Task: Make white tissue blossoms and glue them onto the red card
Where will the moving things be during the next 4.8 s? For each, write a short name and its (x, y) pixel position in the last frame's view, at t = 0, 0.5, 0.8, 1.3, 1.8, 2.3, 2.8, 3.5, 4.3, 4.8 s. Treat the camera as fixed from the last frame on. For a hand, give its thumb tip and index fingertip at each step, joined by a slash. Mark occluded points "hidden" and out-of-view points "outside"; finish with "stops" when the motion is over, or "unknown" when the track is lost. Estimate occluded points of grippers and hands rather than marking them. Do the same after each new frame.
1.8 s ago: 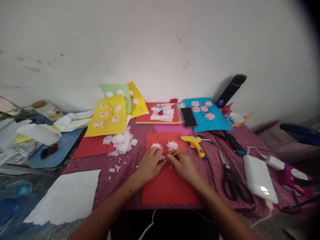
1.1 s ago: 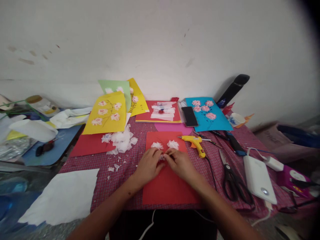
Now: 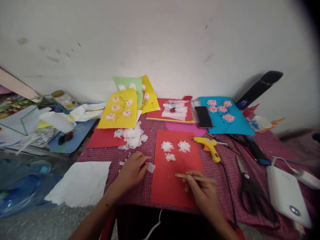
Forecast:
thin wooden stick: (195, 178) (197, 181) (191, 181) (191, 180) (190, 177) (188, 173) (182, 163) (182, 161) (180, 159) (181, 157)
small white tissue piece: (150, 167) (153, 165) (166, 168) (167, 170) (170, 180) (173, 181) (173, 162) (172, 161) stops
left hand: (146, 164)/(149, 162) (149, 167)/(149, 168) (164, 171)/(163, 169) (163, 173)/(165, 169) (169, 180)/(171, 178) (169, 181)/(173, 181) (171, 163)/(172, 164) (165, 167)/(167, 165) stops
right hand: (188, 177)/(185, 178) (189, 179)/(186, 178) (184, 180)/(180, 177) (184, 177)/(182, 175) (185, 174)/(183, 179) (182, 175)/(182, 181) (180, 164)/(178, 165) (179, 162)/(176, 163) (178, 160)/(174, 162) (179, 157)/(176, 159)

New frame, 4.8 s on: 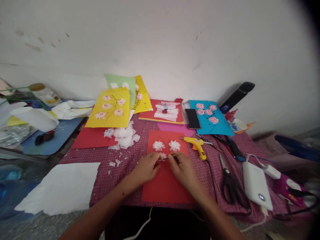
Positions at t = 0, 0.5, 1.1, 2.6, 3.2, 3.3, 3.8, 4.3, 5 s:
thin wooden stick: (172, 155) (180, 173) (182, 176) (177, 169) (175, 169) (177, 169) (183, 179) (173, 167) (172, 164)
small white tissue piece: hidden hidden (135, 138) (149, 158) (154, 164) (156, 166) (163, 179) (162, 164) (163, 161)
left hand: (157, 165)/(159, 163) (144, 152)/(146, 154) (133, 139)/(134, 141) (149, 158)/(151, 160) (154, 165)/(157, 163) (155, 169)/(159, 167) (162, 178)/(161, 185) (161, 166)/(159, 169) (159, 163)/(159, 165)
right hand: (170, 156)/(168, 157) (181, 173)/(178, 175) (179, 176)/(177, 175) (168, 167)/(162, 158) (170, 169)/(164, 169) (173, 167)/(167, 171) (180, 179)/(176, 181) (172, 168)/(168, 167) (173, 167)/(169, 165)

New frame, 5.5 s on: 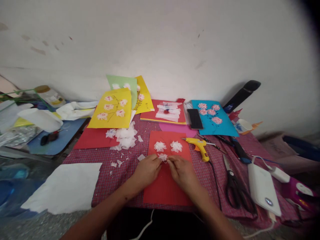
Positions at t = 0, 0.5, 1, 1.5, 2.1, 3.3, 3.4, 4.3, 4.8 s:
thin wooden stick: (171, 160) (173, 154) (182, 175) (182, 179) (178, 180) (181, 175) (181, 175) (174, 165) (174, 163)
small white tissue piece: (141, 158) (141, 158) (141, 158) (144, 159) (157, 169) (159, 179) (160, 179) (165, 161) (164, 160)
left hand: (160, 164)/(161, 165) (161, 165)/(160, 168) (147, 174)/(149, 176) (141, 159)/(140, 162) (157, 168)/(156, 168) (158, 183)/(163, 173) (159, 183)/(163, 173) (161, 162)/(161, 164) (160, 163)/(161, 163)
right hand: (170, 161)/(166, 160) (171, 156)/(168, 159) (182, 176)/(179, 177) (178, 180)/(175, 181) (175, 182)/(170, 178) (178, 174)/(176, 178) (178, 174)/(175, 175) (171, 166)/(167, 164) (171, 165)/(167, 163)

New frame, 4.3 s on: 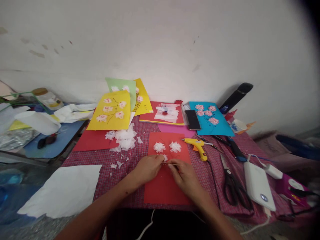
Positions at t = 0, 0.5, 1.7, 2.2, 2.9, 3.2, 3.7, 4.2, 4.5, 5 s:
thin wooden stick: (174, 165) (173, 163) (174, 163) (195, 174) (193, 175) (188, 176) (188, 176) (188, 176) (189, 176) (193, 179)
left hand: (161, 163)/(161, 165) (159, 163)/(160, 164) (162, 162)/(161, 163) (151, 163)/(154, 163) (152, 167)/(156, 167) (127, 147)/(127, 146) (124, 146)/(125, 143) (118, 143)/(120, 145) (117, 145)/(119, 143) (119, 144)/(118, 147)
right hand: (171, 166)/(167, 165) (171, 165)/(167, 163) (171, 163)/(167, 162) (192, 173)/(189, 175) (189, 175)/(187, 175) (187, 177)/(185, 176) (186, 177)/(185, 176) (186, 177)/(185, 176) (187, 179)/(185, 175) (190, 179)/(189, 178)

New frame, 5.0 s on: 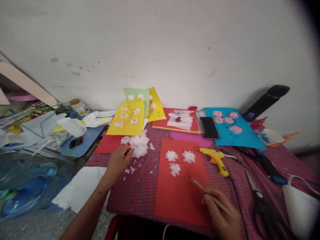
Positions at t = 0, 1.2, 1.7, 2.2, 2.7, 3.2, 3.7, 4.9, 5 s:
thin wooden stick: (211, 197) (149, 146) (151, 146) (161, 155) (192, 188) (188, 189) (187, 185) hidden hidden
small white tissue piece: hidden (140, 154) (141, 152) (149, 161) (163, 170) (167, 175) (167, 179) hidden hidden
left hand: (133, 149)/(132, 152) (136, 156)/(140, 155) (136, 155)/(139, 152) (149, 161)/(150, 161) (163, 168)/(164, 171) (167, 175)/(171, 176) (166, 180)/(170, 182) (170, 168)/(170, 171) (170, 168)/(170, 171)
right hand: (207, 196)/(205, 194) (145, 153)/(143, 151) (146, 150)/(146, 149) (152, 159)/(155, 159) (198, 193)/(187, 179) (184, 190)/(178, 185) (183, 184)/(180, 184) (167, 162)/(169, 166) (167, 163)/(169, 166)

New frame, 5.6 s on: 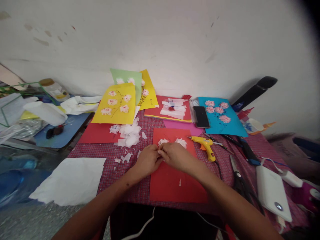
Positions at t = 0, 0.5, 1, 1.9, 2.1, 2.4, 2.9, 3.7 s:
thin wooden stick: hidden hidden (185, 160) (199, 176) (198, 176) (198, 176) (198, 176) (192, 160)
left hand: (163, 156)/(161, 159) (161, 156)/(162, 157) (161, 158)/(163, 155) (160, 159)/(163, 160) (161, 157)/(163, 158) (163, 157)/(163, 159) (161, 158)/(164, 159) (157, 159)/(164, 160)
right hand: (160, 152)/(162, 154) (159, 153)/(161, 155) (186, 159)/(181, 162) (195, 174)/(190, 176) (194, 175)/(189, 177) (194, 175)/(189, 179) (194, 175)/(189, 179) (190, 161)/(186, 165)

